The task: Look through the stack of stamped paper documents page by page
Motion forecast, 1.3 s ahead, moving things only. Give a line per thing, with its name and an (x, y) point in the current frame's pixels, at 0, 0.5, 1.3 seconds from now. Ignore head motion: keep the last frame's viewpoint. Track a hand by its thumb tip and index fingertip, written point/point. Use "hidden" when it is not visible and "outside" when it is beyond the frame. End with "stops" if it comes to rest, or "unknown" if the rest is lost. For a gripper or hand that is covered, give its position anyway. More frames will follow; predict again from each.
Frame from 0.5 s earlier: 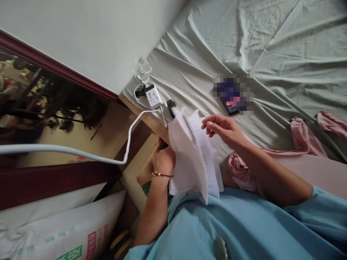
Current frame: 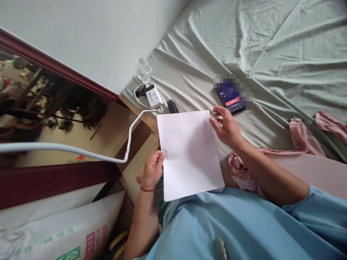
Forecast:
stack of stamped paper documents: (189, 154) (192, 139) (199, 138)
left hand: (164, 153)/(165, 159) (172, 147)/(172, 152) (179, 144)/(179, 147)
right hand: (209, 119)/(211, 109) (208, 121)/(212, 127) (214, 122)/(214, 123)

